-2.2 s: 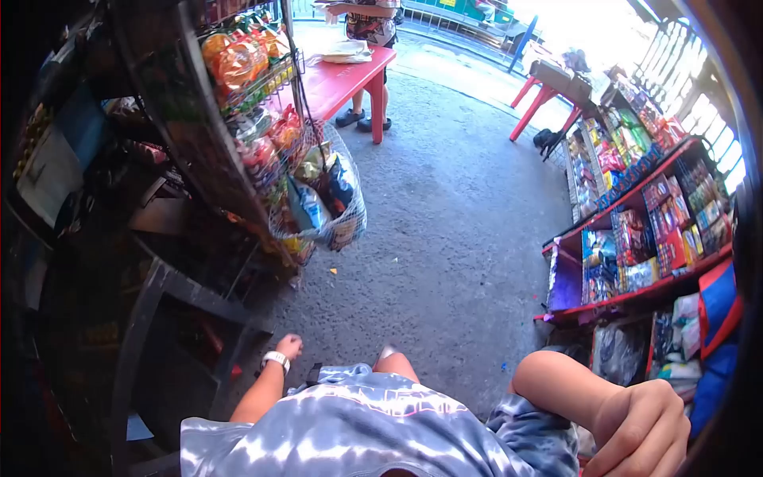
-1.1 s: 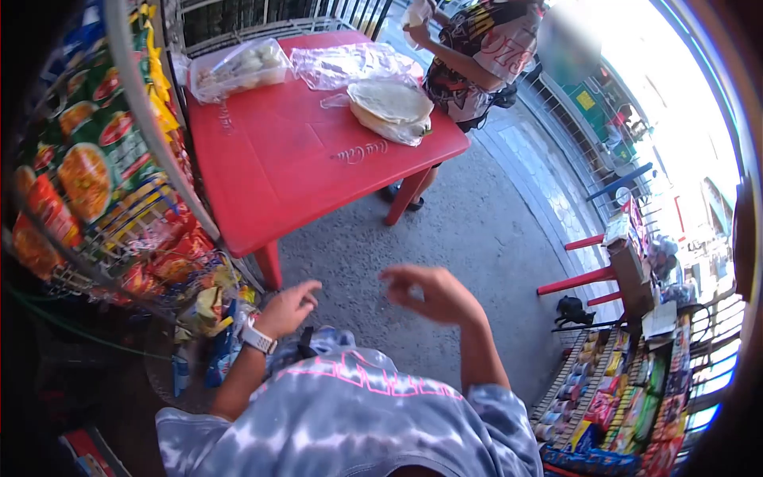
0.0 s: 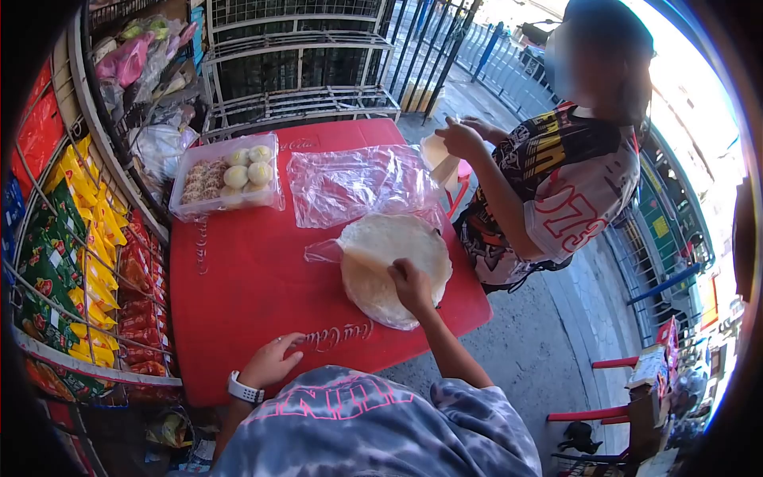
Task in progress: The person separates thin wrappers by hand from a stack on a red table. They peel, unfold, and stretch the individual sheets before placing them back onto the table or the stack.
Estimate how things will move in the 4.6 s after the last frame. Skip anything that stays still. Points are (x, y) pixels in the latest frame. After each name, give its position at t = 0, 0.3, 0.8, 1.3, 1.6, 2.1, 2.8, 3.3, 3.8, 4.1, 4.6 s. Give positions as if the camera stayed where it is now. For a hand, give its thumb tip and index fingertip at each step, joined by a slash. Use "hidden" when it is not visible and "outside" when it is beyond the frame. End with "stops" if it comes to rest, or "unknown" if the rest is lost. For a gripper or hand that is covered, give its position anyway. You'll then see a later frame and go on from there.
round wrapper bunch with a leaf strip: (395, 248) (345, 295) (342, 297) (343, 299) stops
left hand: (303, 353)/(303, 333) (302, 315)/(314, 311) (302, 330)/(308, 319) (295, 318)/(303, 317) (302, 319)/(301, 315) (309, 320)/(301, 315) (306, 315)/(299, 312) (302, 311)/(299, 311) stops
right hand: (392, 268)/(395, 267) (306, 332)/(309, 320) (313, 338)/(314, 330) (303, 329)/(306, 321) (309, 326)/(312, 323) (316, 321)/(315, 319) (305, 306)/(305, 309) (308, 309)/(306, 312) (310, 306)/(309, 311) (318, 302)/(318, 305) (303, 303)/(307, 305)

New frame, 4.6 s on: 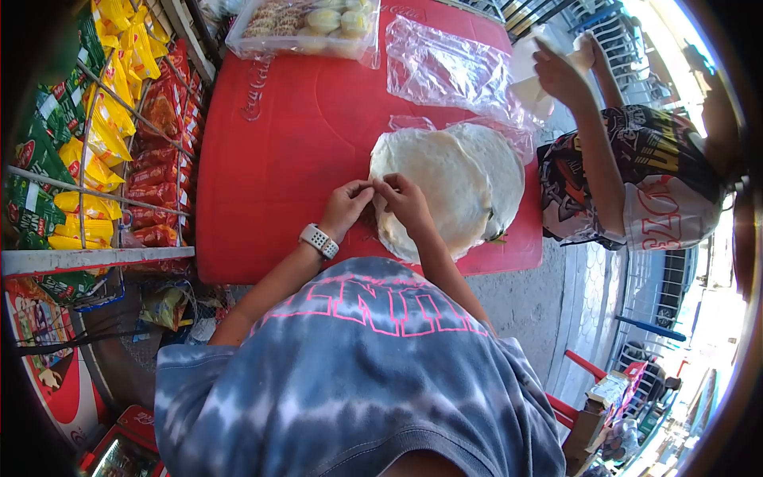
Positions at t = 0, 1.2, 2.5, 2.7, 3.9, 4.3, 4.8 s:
round wrapper bunch with a leaf strip: (433, 191) (447, 199) (571, 274) (505, 187) (522, 188) (477, 71) outside
pale floppy layered wrapper: hidden hidden (324, 209) (235, 186) (278, 189) (243, 187) (213, 154)
left hand: (370, 189)/(374, 189) (406, 192)/(415, 164) (275, 183)/(291, 176) (217, 183)/(230, 162) (246, 191)/(261, 143) (212, 201)/(222, 153) (183, 180)/(196, 133)
right hand: (378, 182)/(379, 185) (408, 199)/(433, 171) (635, 276)/(635, 262) (605, 240)/(601, 225) (559, 164)/(559, 151) (529, 30)/(527, 27) outside

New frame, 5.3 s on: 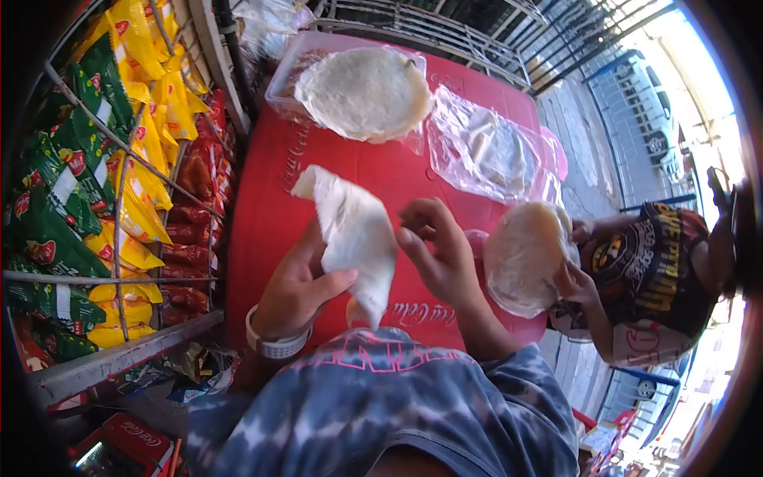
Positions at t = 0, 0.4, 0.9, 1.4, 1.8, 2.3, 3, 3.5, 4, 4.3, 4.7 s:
pale floppy layered wrapper: (354, 241) (472, 293) (505, 281) (455, 317) (459, 286) (460, 287) (457, 282) (434, 303) (440, 283) (440, 292) (439, 289)
left hand: (350, 273)/(346, 207) (460, 325)/(460, 248) (494, 310)/(498, 279) (463, 275)/(472, 266) (472, 282)/(471, 271) (454, 265)/(459, 251) (452, 271)/(458, 255) (462, 267)/(451, 255) (451, 272)/(451, 256) (451, 280)/(455, 265) (432, 273)/(435, 266)
right hand: (391, 249)/(397, 213) (475, 329)/(485, 308) (516, 272)/(515, 253) (478, 289)/(490, 269) (482, 279)/(490, 264) (500, 252)/(486, 245) (482, 257)/(480, 246) (464, 271)/(468, 259) (461, 270)/(468, 249) (454, 296)/(464, 258) (502, 257)/(501, 252)

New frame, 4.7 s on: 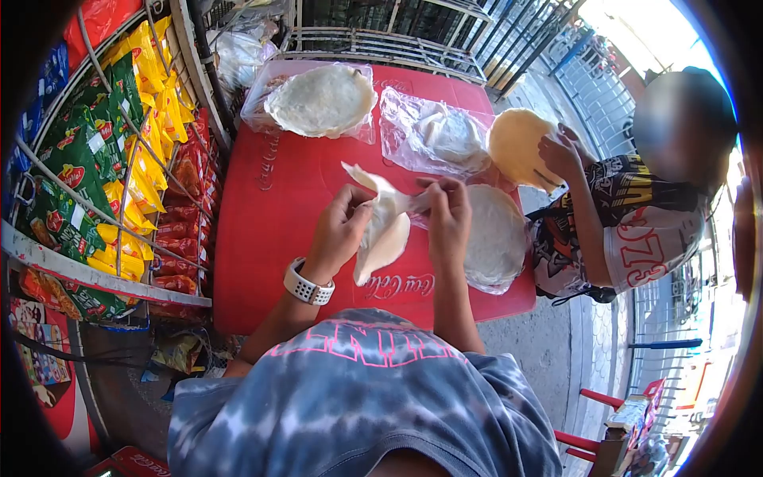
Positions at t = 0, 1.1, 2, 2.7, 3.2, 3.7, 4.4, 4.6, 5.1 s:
pale floppy layered wrapper: (381, 222) (373, 227) (390, 236) (378, 227) (369, 228) (368, 239) (363, 248) (361, 249) (348, 258)
left hand: (369, 205)/(372, 200) (368, 201)/(380, 196) (387, 212)/(380, 211) (358, 203)/(370, 194) (332, 196)/(347, 189) (376, 217)/(371, 198) (347, 229)/(350, 225) (366, 227)/(359, 214) (353, 216)/(354, 216)
right hand: (434, 184)/(433, 182) (403, 184)/(401, 180) (415, 194)/(420, 182) (427, 188)/(411, 184) (426, 184)/(420, 185) (395, 193)/(382, 190) (404, 198)/(409, 195) (377, 220)/(377, 201) (351, 232)/(362, 202)

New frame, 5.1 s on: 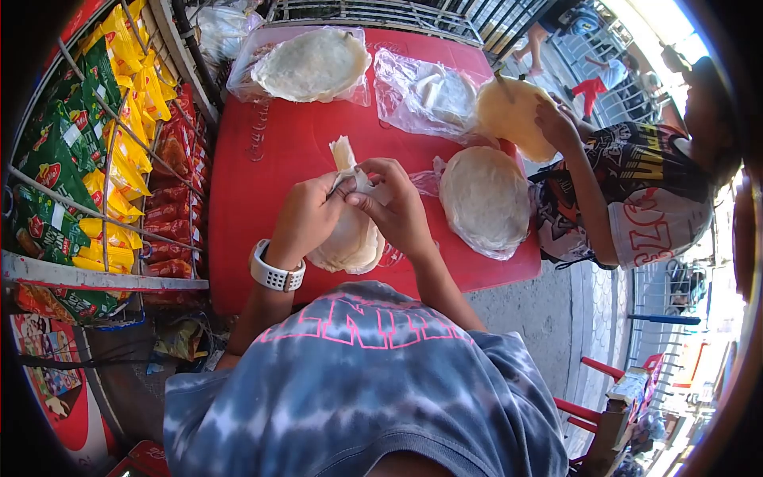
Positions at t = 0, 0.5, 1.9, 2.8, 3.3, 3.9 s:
pale floppy layered wrapper: (348, 227) (347, 218) (348, 215) (355, 202) (361, 167) (373, 187)
left hand: (351, 181)/(352, 181) (338, 180)/(344, 184) (332, 172)/(349, 181) (361, 149)/(358, 143) (349, 159)/(349, 147) (372, 171)/(365, 165)
right hand: (350, 198)/(361, 165) (407, 164)/(400, 160) (375, 174)/(384, 168) (360, 161)/(369, 131) (404, 133)/(396, 134) (398, 178)/(414, 130)

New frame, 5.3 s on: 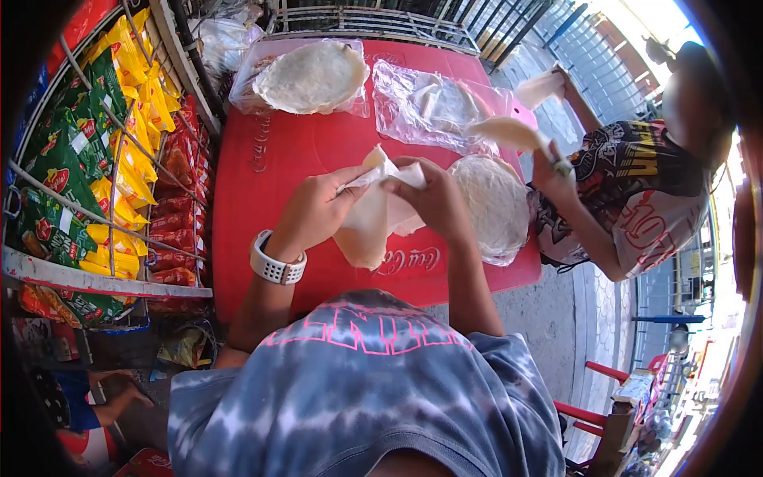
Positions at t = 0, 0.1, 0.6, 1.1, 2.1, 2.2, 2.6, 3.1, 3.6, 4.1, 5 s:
pale floppy layered wrapper: (364, 215) (367, 205) (319, 160) (260, 159) (274, 170) (289, 172) (299, 158) (311, 165) (269, 200) (236, 219) (248, 214)
thin translucent wrapper sheet: (405, 197) (415, 192) (460, 165) (472, 165) (475, 145) (467, 141) (456, 73) (441, 104) stops
left hand: (362, 183)/(366, 172) (348, 178)/(355, 169) (243, 156)/(258, 150) (174, 171)/(189, 161) (244, 146)/(256, 142) (252, 142)/(265, 143) (265, 138)/(278, 136) (269, 138)/(285, 135) (280, 221)/(263, 157) (246, 233)/(242, 188) (274, 231)/(257, 173)
right hand: (391, 184)/(396, 164) (413, 169)/(411, 169) (508, 143)/(501, 141) (532, 137)/(524, 136) (509, 113)/(496, 112) (505, 96)/(494, 95) (499, 68)/(493, 64) (428, 122)/(419, 116) (298, 238)/(298, 200) (274, 246)/(270, 226) (274, 221)/(277, 200)

